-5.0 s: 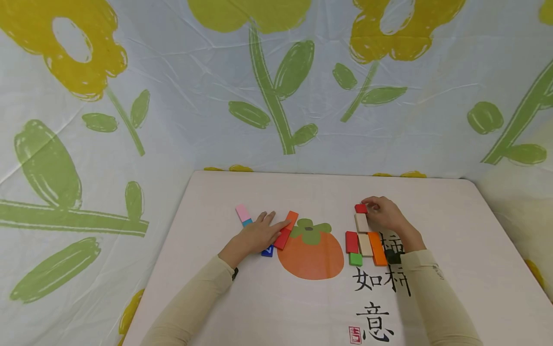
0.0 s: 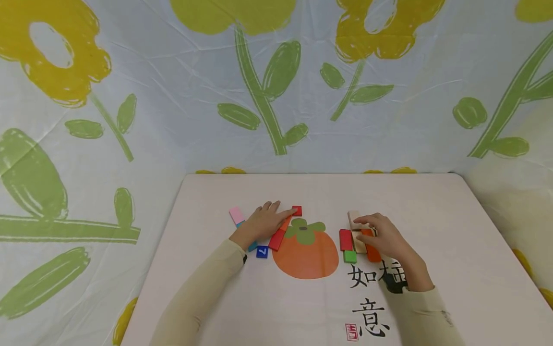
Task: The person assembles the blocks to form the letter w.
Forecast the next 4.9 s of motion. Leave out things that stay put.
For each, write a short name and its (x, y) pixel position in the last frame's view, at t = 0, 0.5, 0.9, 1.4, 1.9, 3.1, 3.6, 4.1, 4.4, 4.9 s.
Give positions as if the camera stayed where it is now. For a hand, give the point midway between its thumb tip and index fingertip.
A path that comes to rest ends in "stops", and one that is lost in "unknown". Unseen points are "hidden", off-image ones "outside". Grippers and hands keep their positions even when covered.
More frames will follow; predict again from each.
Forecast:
red rectangular block: (346, 239) (346, 239) (344, 239) (340, 234) (334, 232) (308, 223) stops
right hand: (357, 231) (354, 239) (349, 239) (345, 236) (340, 233) (312, 225) (312, 225) (312, 224) (319, 222) (352, 233)

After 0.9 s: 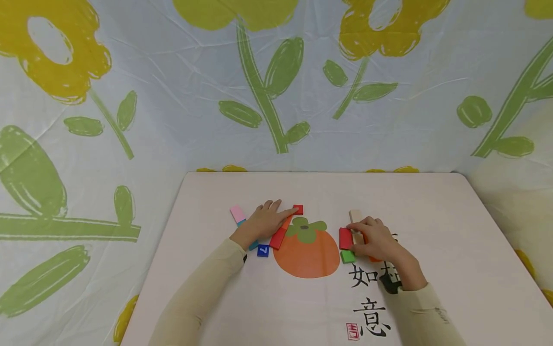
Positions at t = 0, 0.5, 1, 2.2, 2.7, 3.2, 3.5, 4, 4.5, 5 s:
red rectangular block: (346, 238) (342, 234) (336, 231) (309, 223) stops
right hand: (351, 239) (346, 235) (341, 232) (313, 224) (313, 224) (314, 224) (320, 222) (354, 233) (363, 243) (363, 243)

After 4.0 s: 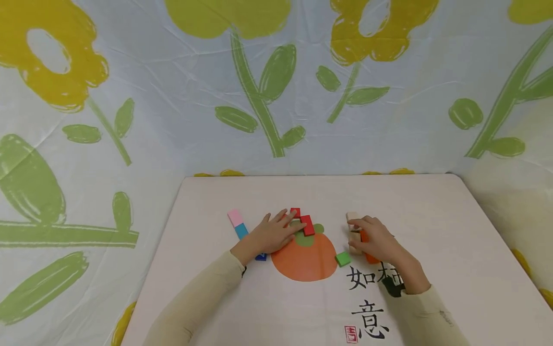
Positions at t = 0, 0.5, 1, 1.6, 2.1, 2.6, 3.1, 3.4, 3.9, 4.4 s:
plain wooden block: (354, 242) (354, 241) (353, 242) (351, 239) (325, 237) (314, 241) stops
right hand: (350, 235) (359, 244) (359, 245) (356, 242) (330, 240) (317, 244) stops

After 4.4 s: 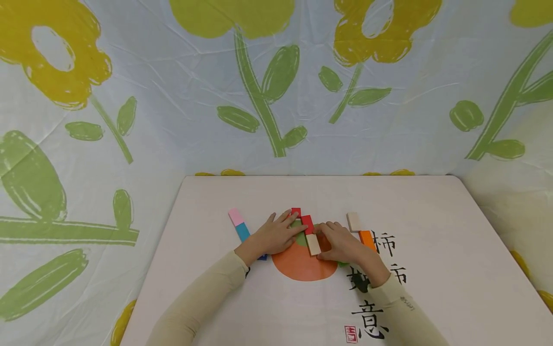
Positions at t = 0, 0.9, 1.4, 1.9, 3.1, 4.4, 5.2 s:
green square block: (343, 261) (343, 261) (343, 258) (342, 257) (327, 259) stops
left hand: (303, 234) (307, 248) (308, 251) (309, 251) (309, 252) (314, 260) (325, 272)
right hand: (316, 246) (335, 250) (345, 261) (344, 261) (330, 264) (329, 263) (369, 244)

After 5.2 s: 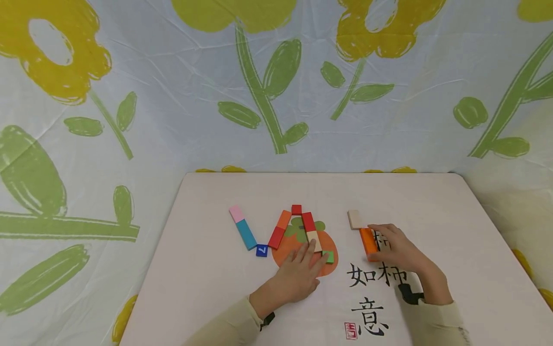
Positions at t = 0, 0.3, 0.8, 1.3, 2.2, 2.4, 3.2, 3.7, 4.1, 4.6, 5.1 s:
long orange block: (370, 243) (370, 243) (371, 244) (370, 243) (343, 240) stops
right hand: (370, 242) (372, 244) (373, 247) (372, 246) (347, 242) (345, 242) (346, 243) (345, 243) (359, 226) (359, 218) (359, 219)

